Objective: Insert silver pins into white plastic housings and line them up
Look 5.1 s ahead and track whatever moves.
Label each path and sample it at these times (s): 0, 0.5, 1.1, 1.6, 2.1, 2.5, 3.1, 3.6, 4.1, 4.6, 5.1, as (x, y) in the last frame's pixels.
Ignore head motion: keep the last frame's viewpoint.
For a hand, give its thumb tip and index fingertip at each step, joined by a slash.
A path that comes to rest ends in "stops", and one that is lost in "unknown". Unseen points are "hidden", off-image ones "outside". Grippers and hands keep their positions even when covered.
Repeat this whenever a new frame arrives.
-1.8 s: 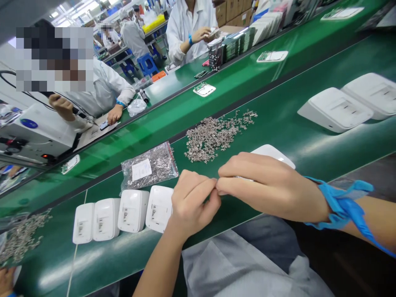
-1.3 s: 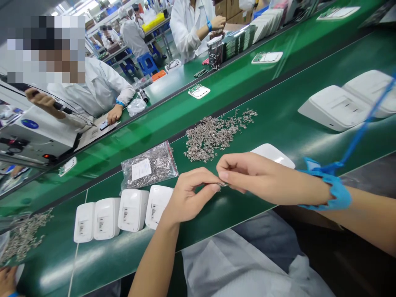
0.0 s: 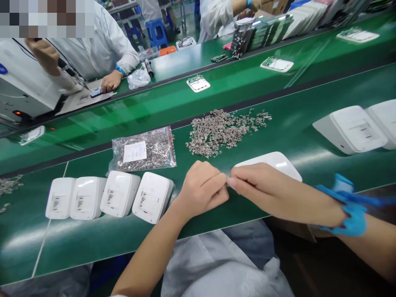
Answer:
white plastic housing: (271, 169) (271, 169) (271, 169) (271, 169) (271, 169) (271, 169) (260, 176) (260, 176) (259, 175) (260, 175) (264, 176)
small silver pin: (228, 177) (227, 183) (224, 179) (231, 178) (237, 177) (239, 180) (249, 168) (245, 169) (250, 169) stops
left hand: (221, 181)/(223, 187) (222, 184)/(222, 188) (219, 179)/(220, 184) (199, 160)/(194, 164) (242, 183)/(239, 185) (236, 182)/(233, 188) (241, 163)/(236, 169) (243, 167)/(237, 171) (245, 167)/(238, 169) (246, 168)/(242, 170) (246, 167)/(242, 168)
right hand: (226, 182)/(249, 193) (225, 179)/(245, 204) (226, 174)/(238, 186) (244, 164)/(247, 168) (242, 178)/(239, 183) (243, 186)/(237, 181) (257, 167)/(254, 170) (250, 165)/(257, 166) (266, 175)/(255, 171) stops

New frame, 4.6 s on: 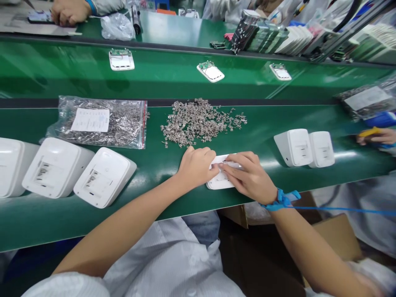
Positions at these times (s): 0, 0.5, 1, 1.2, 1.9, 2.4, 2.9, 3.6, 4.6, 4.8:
white plastic housing: (223, 172) (226, 173) (185, 204) (151, 199) (118, 189) (101, 177) stops
white plastic housing: (294, 147) (294, 147) (294, 147) (294, 147) (294, 147) (290, 139) (243, 163) (241, 166) (237, 166) (238, 166)
white plastic housing: (105, 177) (105, 177) (105, 177) (105, 177) (74, 181) (64, 176) stops
left hand: (213, 163)/(209, 165) (213, 162)/(209, 163) (163, 196)/(158, 205) (132, 198)/(118, 191) (92, 194)/(71, 191) (225, 165)/(232, 162) (234, 161)/(233, 146) (234, 167)/(237, 153) (234, 155)/(234, 151) (233, 155)/(233, 152)
right hand: (227, 172)/(220, 168) (228, 170)/(220, 166) (234, 154)/(227, 150) (238, 113)/(234, 111) (223, 103)/(215, 100) (306, 146)/(297, 147) (255, 153)/(250, 154) (241, 155)/(241, 156) (245, 157)/(243, 161) (244, 160)/(242, 162)

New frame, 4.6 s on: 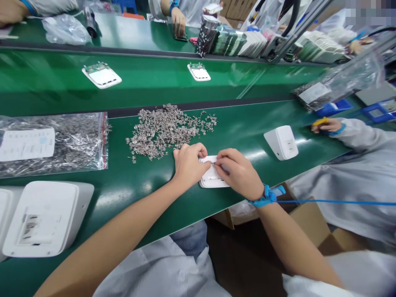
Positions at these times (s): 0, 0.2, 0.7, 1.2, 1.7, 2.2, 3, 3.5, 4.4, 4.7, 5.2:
white plastic housing: (213, 172) (214, 172) (214, 172) (218, 172) (156, 206) (118, 197) stops
white plastic housing: (282, 143) (282, 143) (282, 143) (282, 143) (280, 141) (220, 162) (215, 164) (211, 164) (210, 169) (211, 170) (205, 168)
left hand: (207, 162)/(206, 158) (207, 162)/(206, 159) (207, 161)/(206, 160) (207, 161)/(207, 161) (126, 212)/(128, 212) (215, 177)/(214, 173) (203, 162)/(204, 156) (207, 166)/(211, 168) (190, 161)/(198, 157) (191, 161)/(194, 158) (193, 162)/(194, 158)
right hand: (218, 164)/(216, 167) (217, 167)/(214, 169) (216, 170)/(211, 172) (219, 168)/(218, 172) (266, 146)/(272, 145) (218, 138)/(216, 139) (210, 139)/(206, 132) (210, 166)/(212, 163) (200, 159)/(201, 163) (199, 158)/(199, 159) (209, 175)/(198, 170)

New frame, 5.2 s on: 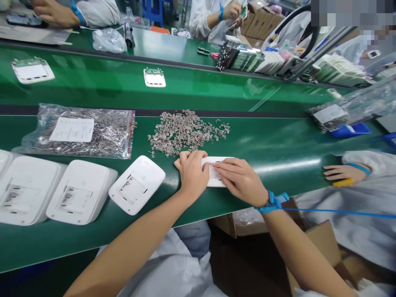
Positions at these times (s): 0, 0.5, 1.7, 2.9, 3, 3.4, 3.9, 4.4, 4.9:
white plastic housing: (80, 191) (80, 191) (80, 191) (24, 207) outside outside outside hidden hidden
white plastic housing: (137, 185) (137, 185) (137, 185) (98, 203) (83, 204) (81, 161) stops
white plastic housing: (215, 172) (219, 170) (219, 171) (140, 202) (128, 200) (104, 197) (123, 172) stops
white plastic housing: (30, 190) (30, 190) (30, 190) outside outside outside hidden hidden hidden
white plastic housing: (4, 161) (4, 161) (4, 161) outside outside hidden hidden hidden hidden
left hand: (206, 163)/(208, 159) (207, 163)/(209, 160) (208, 163)/(208, 162) (123, 236)/(111, 217) (112, 232)/(98, 215) (125, 211)/(103, 203) (228, 148)/(232, 145) (227, 133)/(227, 123) (222, 126)/(223, 124)
right hand: (221, 176)/(211, 171) (220, 176)/(209, 174) (221, 176)/(209, 172) (136, 239)/(119, 224) (125, 237)/(104, 226) (162, 174)/(146, 167) (230, 127)/(223, 120) (231, 123)/(229, 118) (235, 120)/(233, 122)

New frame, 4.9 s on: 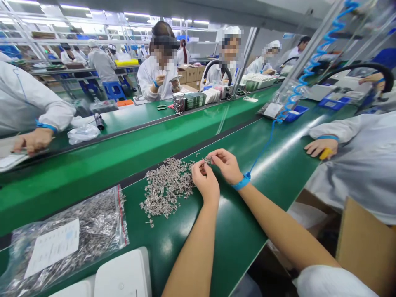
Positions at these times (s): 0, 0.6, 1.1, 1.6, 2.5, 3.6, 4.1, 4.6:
small bunch of silver pins: (206, 161) (209, 163) (207, 165) (208, 163) (206, 161) (205, 162) (209, 162) (200, 168)
right hand: (211, 156)/(211, 157) (212, 156)/(214, 157) (210, 159)/(211, 158) (212, 159)/(213, 156) (212, 158)/(210, 159) (208, 163)/(210, 164) (212, 159)/(214, 160) (221, 158)/(218, 157)

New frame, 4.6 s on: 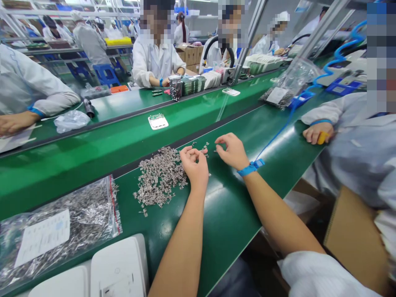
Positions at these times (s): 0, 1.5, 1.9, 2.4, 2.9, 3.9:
small bunch of silver pins: (196, 157) (195, 154) (199, 152) (201, 153) (203, 153) (201, 148)
left hand: (202, 152)/(193, 148) (202, 150)/(196, 148) (201, 147)/(197, 148) (200, 149)/(197, 149) (201, 146)/(198, 149) (204, 143)/(203, 149)
right hand: (218, 147)/(215, 145) (219, 147)/(216, 146) (200, 158)/(203, 148) (206, 154)/(202, 152) (205, 153)/(206, 152) (208, 151)/(208, 152)

